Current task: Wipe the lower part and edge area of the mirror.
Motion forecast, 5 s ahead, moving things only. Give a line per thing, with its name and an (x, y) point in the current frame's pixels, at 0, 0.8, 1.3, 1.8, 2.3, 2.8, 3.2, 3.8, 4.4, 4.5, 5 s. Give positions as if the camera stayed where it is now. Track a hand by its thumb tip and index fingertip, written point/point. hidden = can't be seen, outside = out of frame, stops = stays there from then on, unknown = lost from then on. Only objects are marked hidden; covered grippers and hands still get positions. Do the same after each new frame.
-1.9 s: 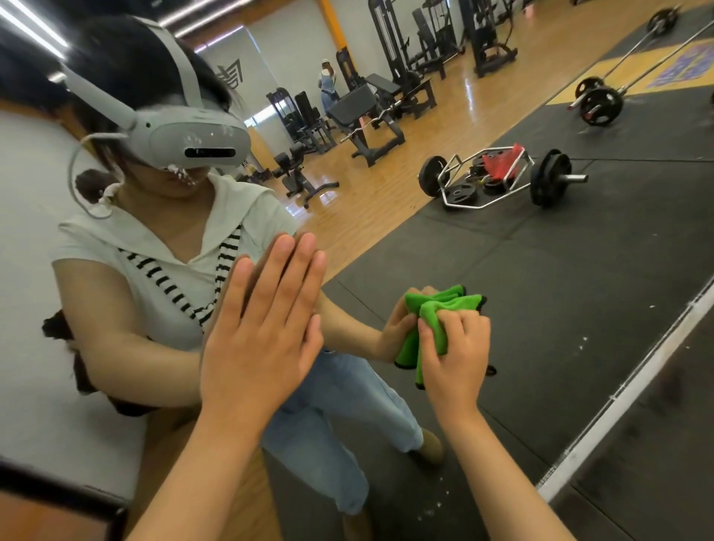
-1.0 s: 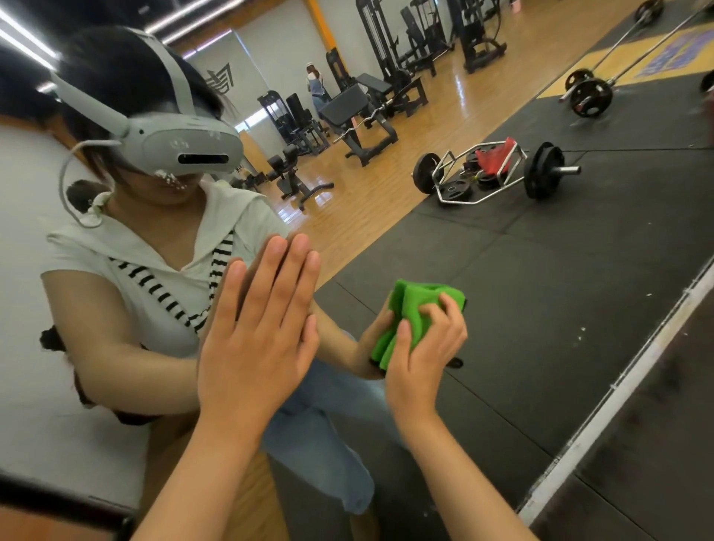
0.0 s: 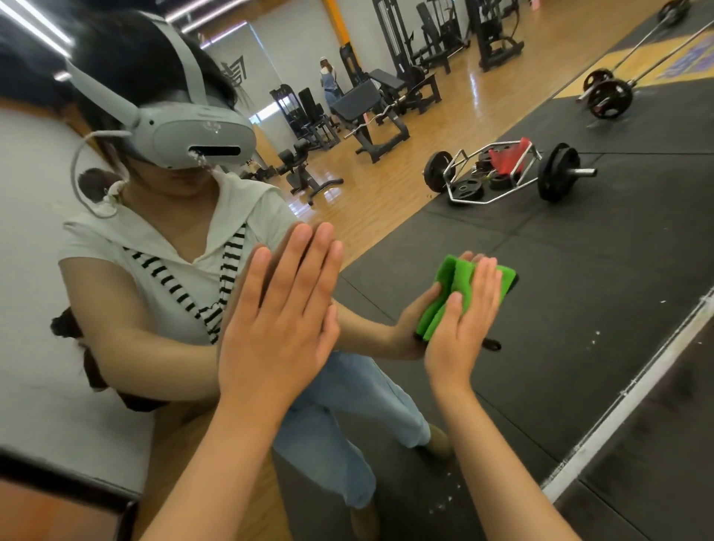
green microfiber cloth: (463, 293) (421, 336) (385, 372) (366, 400) (363, 425) (320, 422) (296, 485) outside outside outside outside
left hand: (326, 290)/(328, 229) (326, 294)/(330, 232) (278, 357)/(286, 297) (199, 428)/(198, 372) (198, 429)/(195, 373) (196, 427)/(195, 373) (199, 439)/(196, 391) outside outside outside outside
right hand: (459, 292)/(484, 260) (414, 335)/(443, 302) (378, 375)/(412, 340) (359, 400)/(396, 367) (360, 423)/(396, 399) (314, 422)/(355, 389) (292, 483)/(334, 456) outside/(222, 501) outside/(214, 531) outside/(250, 538) outside

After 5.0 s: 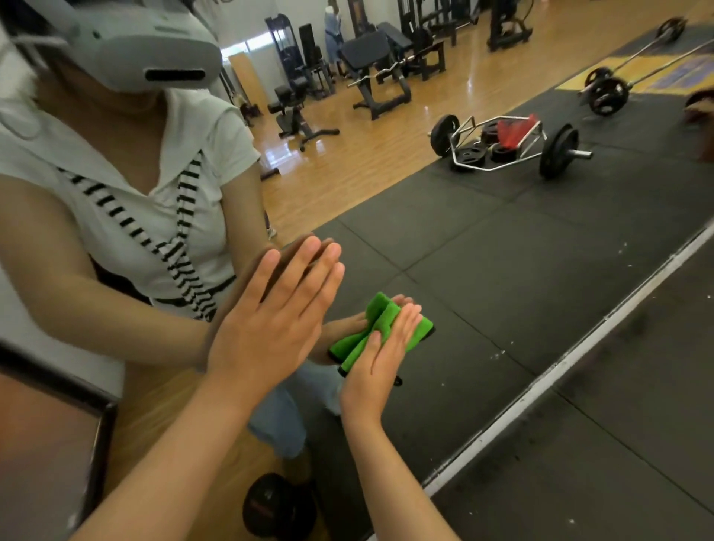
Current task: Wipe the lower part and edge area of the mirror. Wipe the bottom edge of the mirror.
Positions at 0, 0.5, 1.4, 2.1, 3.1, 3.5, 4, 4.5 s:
green microfiber cloth: (383, 332) (344, 365) (208, 420) (225, 428) (218, 413) (225, 433) (205, 439) (226, 436)
left hand: (315, 297)/(333, 247) (188, 437)/(214, 389) (63, 493)/(50, 451) (211, 439)/(186, 427) (230, 419)/(219, 383) (214, 437)/(249, 393) (193, 449)/(217, 395) (232, 449)/(236, 396)
right hand: (379, 331)/(413, 306) (341, 366)/(377, 342) (193, 422)/(238, 383) (237, 414)/(234, 385) (297, 338)/(275, 309) stops

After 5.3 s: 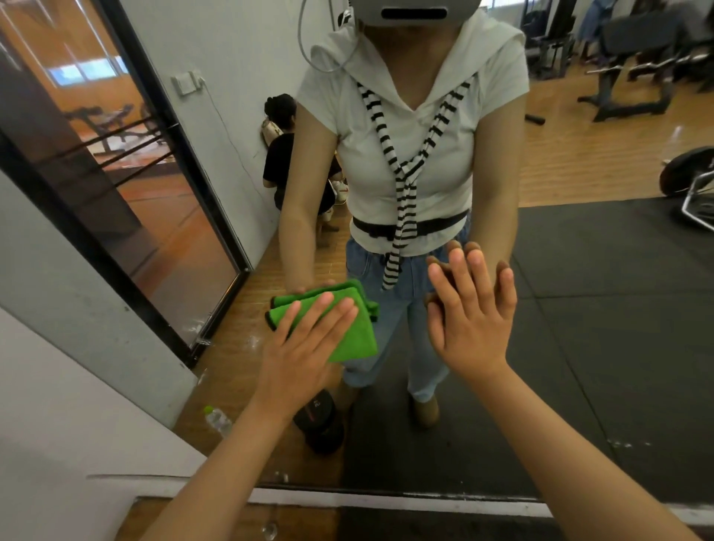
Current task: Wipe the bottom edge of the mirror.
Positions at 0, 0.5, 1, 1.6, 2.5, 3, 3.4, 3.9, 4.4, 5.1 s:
green microfiber cloth: (327, 323) (324, 326) (179, 329) (223, 366) (189, 350) (201, 341) (189, 337) (194, 367) (195, 363) (213, 338)
left hand: (329, 336)/(350, 301) (323, 343)/(352, 305) (180, 344)/(200, 311) (220, 381)/(246, 349) (191, 362)/(196, 321) (211, 353)/(202, 315) (189, 348)/(188, 312) (209, 381)/(196, 339) (211, 379)/(187, 338) (237, 346)/(213, 311)
right hand: (435, 294)/(439, 257) (431, 296)/(442, 255) (250, 272)/(232, 235) (242, 279)/(220, 242) (244, 279)/(230, 240) (246, 280)/(230, 241) (245, 280)/(232, 240) (246, 279)/(233, 241) (245, 281)/(224, 245) (245, 283)/(216, 249)

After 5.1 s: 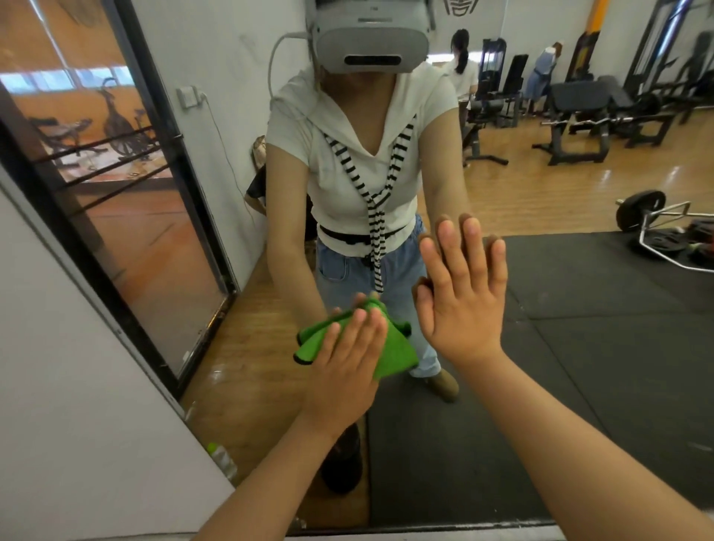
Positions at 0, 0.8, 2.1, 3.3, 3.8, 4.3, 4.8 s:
green microfiber cloth: (358, 344) (193, 269) (208, 330) (50, 209) (176, 361) (168, 349) (177, 360)
left hand: (374, 353)/(374, 310) (217, 273)/(142, 232) (214, 350)/(234, 301) (65, 231)/(17, 157) (178, 371)/(206, 342) (166, 350)/(194, 315) (176, 361)/(227, 358)
right hand: (421, 277)/(430, 233) (423, 275)/(432, 231) (257, 281)/(227, 229) (270, 264)/(238, 218) (268, 264)/(233, 217) (262, 262)/(233, 217) (262, 266)/(233, 220)

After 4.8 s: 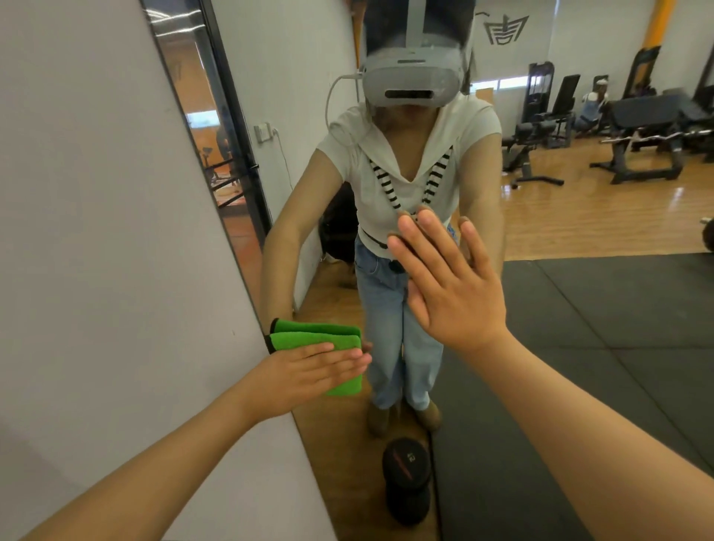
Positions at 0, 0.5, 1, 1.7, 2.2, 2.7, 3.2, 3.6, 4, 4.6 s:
green microfiber cloth: (319, 359) (327, 363) (340, 360) (331, 376) (329, 375) (320, 342) (309, 306) (353, 321) (383, 336) (426, 368)
left hand: (316, 360)/(364, 359) (334, 373)/(373, 361) (354, 369)/(377, 343) (349, 399)/(349, 373) (335, 394)/(317, 375) (304, 397)/(271, 373) (308, 393)/(276, 372) stops
right hand: (413, 269)/(395, 225) (413, 267)/(396, 222) (416, 265)/(401, 220) (360, 384)/(347, 351) (338, 399)/(334, 361) (303, 364)/(297, 318) (283, 321)/(282, 276) (333, 334)/(330, 289) (363, 346)/(358, 304) (394, 366)/(406, 331)

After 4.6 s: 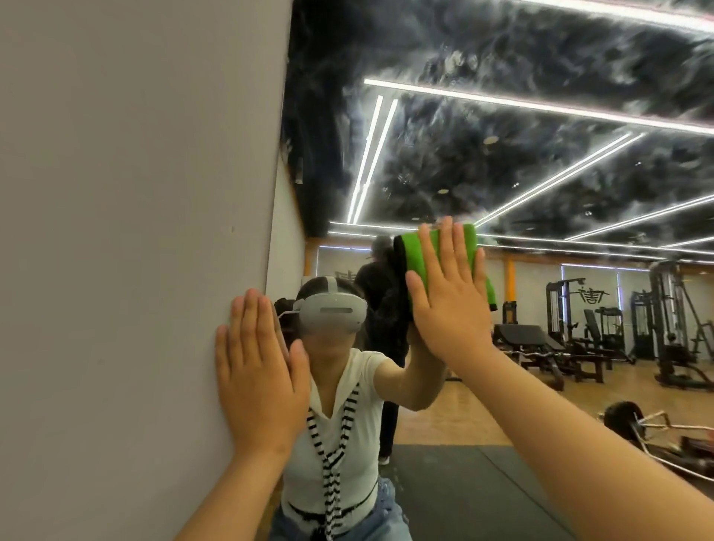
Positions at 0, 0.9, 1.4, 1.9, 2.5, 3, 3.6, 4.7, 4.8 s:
green microfiber cloth: (444, 268) (482, 279) (534, 261) (528, 272) (513, 311) (506, 314) (500, 274) (496, 287) (494, 290)
left hand: (291, 337)/(254, 297) (291, 338)/(253, 297) (291, 338)/(253, 297) (291, 340)/(253, 299) (400, 310)/(383, 259) stops
right hand: (410, 269)/(424, 223) (465, 294)/(465, 237) (504, 260)/(529, 210) (478, 269)/(520, 218) (471, 333)/(486, 272) (472, 351)/(487, 293) (480, 277)/(494, 260) (491, 270)/(491, 266) (488, 274)/(487, 270)

